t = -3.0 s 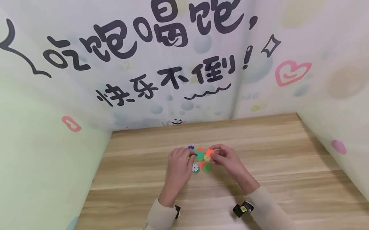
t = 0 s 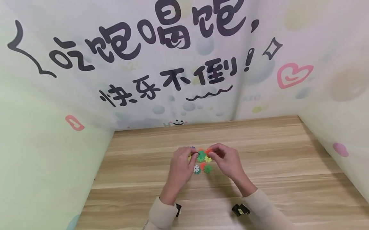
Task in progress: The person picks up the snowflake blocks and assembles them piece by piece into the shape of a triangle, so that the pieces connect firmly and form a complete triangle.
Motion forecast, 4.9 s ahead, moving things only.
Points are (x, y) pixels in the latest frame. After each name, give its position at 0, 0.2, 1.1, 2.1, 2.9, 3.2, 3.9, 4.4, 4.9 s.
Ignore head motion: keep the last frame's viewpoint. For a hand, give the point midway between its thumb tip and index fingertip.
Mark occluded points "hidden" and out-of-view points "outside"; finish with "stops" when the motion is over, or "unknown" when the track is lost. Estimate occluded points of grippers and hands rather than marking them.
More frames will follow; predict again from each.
multicolored snowflake block chain: (200, 155) (195, 151) (191, 149) (191, 149) (192, 149) (192, 148) stops
orange snowflake block: (209, 152) (209, 151) (201, 153) (198, 161) (198, 161) (199, 160) (199, 156) stops
light green snowflake block: (208, 169) (208, 169) (208, 169) (207, 168) (209, 164) (207, 162) stops
left hand: (197, 153) (192, 147) (195, 155) (194, 159) (195, 157) stops
right hand: (207, 153) (208, 152) (201, 159) (204, 169) (208, 165) (207, 160) stops

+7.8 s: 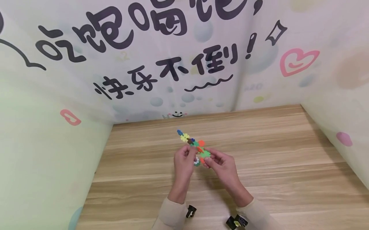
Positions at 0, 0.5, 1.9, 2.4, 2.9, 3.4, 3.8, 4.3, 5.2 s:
orange snowflake block: (199, 149) (207, 149) (202, 149) (198, 149) (199, 149) (199, 149) (200, 149) (200, 149) (203, 150)
light green snowflake block: (205, 154) (213, 153) (210, 149) (206, 149) (206, 149) (206, 150) (206, 150) (206, 150) (210, 152)
left hand: (196, 150) (190, 146) (178, 146) (174, 147) (174, 148) (175, 148) (175, 148) (175, 148) (178, 149)
right hand: (204, 154) (212, 152) (212, 146) (209, 146) (206, 150) (205, 151) (206, 151) (207, 152) (210, 151)

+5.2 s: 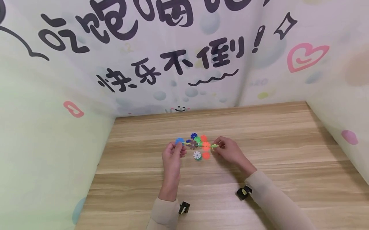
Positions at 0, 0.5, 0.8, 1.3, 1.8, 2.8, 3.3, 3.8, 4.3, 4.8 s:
multicolored snowflake block chain: (193, 144) (195, 147) (196, 148) (200, 153) (201, 158) (201, 161) (201, 161) (201, 157) (194, 149) (193, 146)
orange snowflake block: (206, 146) (208, 149) (209, 152) (212, 159) (214, 166) (212, 171) (213, 171) (213, 167) (206, 154) (206, 149)
light green snowflake block: (213, 148) (216, 151) (217, 154) (220, 163) (221, 171) (219, 178) (219, 178) (220, 172) (214, 156) (213, 150)
yellow snowflake block: (215, 146) (216, 142) (215, 139) (210, 138) (203, 140) (199, 144) (199, 144) (196, 142) (184, 137) (180, 136)
left hand: (181, 144) (182, 145) (184, 146) (188, 147) (191, 149) (192, 150) (193, 150) (191, 148) (182, 145) (180, 145)
right hand: (213, 147) (214, 141) (213, 139) (209, 138) (202, 139) (198, 144) (198, 144) (198, 140) (205, 144) (203, 153)

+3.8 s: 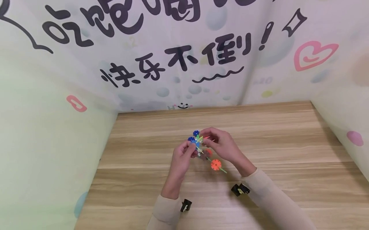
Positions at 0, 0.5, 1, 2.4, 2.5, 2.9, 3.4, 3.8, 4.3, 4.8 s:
multicolored snowflake block chain: (205, 155) (197, 147) (196, 144) (208, 146) (209, 147) (212, 151) (220, 154) (220, 154) (218, 155) (213, 159)
orange snowflake block: (216, 165) (210, 152) (209, 147) (220, 147) (221, 148) (224, 153) (232, 155) (232, 156) (231, 157) (225, 162)
light green snowflake block: (223, 170) (218, 154) (217, 148) (227, 148) (229, 149) (232, 153) (239, 156) (239, 157) (238, 158) (233, 163)
yellow snowflake block: (200, 139) (187, 134) (184, 134) (197, 137) (198, 137) (201, 141) (208, 143) (210, 144) (207, 145) (201, 149)
orange snowflake block: (209, 152) (209, 152) (209, 152) (214, 152) (216, 151) (227, 134) (213, 136) (211, 137) (208, 138) (203, 143)
left hand: (194, 146) (185, 142) (183, 142) (195, 146) (196, 147) (200, 150) (206, 152) (207, 152) (205, 153) (199, 154)
right hand: (201, 138) (208, 142) (206, 151) (213, 151) (216, 149) (226, 132) (213, 133) (210, 134) (206, 135) (202, 138)

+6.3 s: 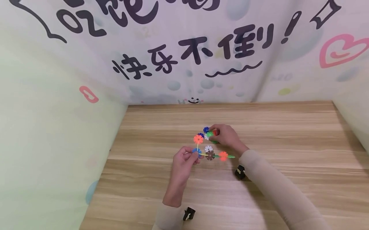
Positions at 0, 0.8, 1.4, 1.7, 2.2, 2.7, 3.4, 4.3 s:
multicolored snowflake block chain: (210, 156) (214, 156) (217, 158) (217, 158) (217, 157) (217, 156) (214, 157) (213, 155)
orange snowflake block: (224, 157) (228, 158) (231, 160) (231, 160) (231, 160) (230, 159) (229, 159) (227, 156)
light green snowflake block: (231, 157) (235, 159) (239, 162) (240, 162) (239, 161) (238, 161) (237, 160) (235, 157)
orange snowflake block: (198, 139) (203, 139) (206, 140) (207, 140) (207, 139) (206, 139) (204, 139) (201, 139)
light green snowflake block: (210, 134) (213, 132) (209, 130) (209, 131) (208, 132) (207, 132) (206, 132) (201, 132)
right hand: (208, 135) (213, 130) (209, 128) (209, 129) (209, 129) (206, 129) (208, 126) (215, 145)

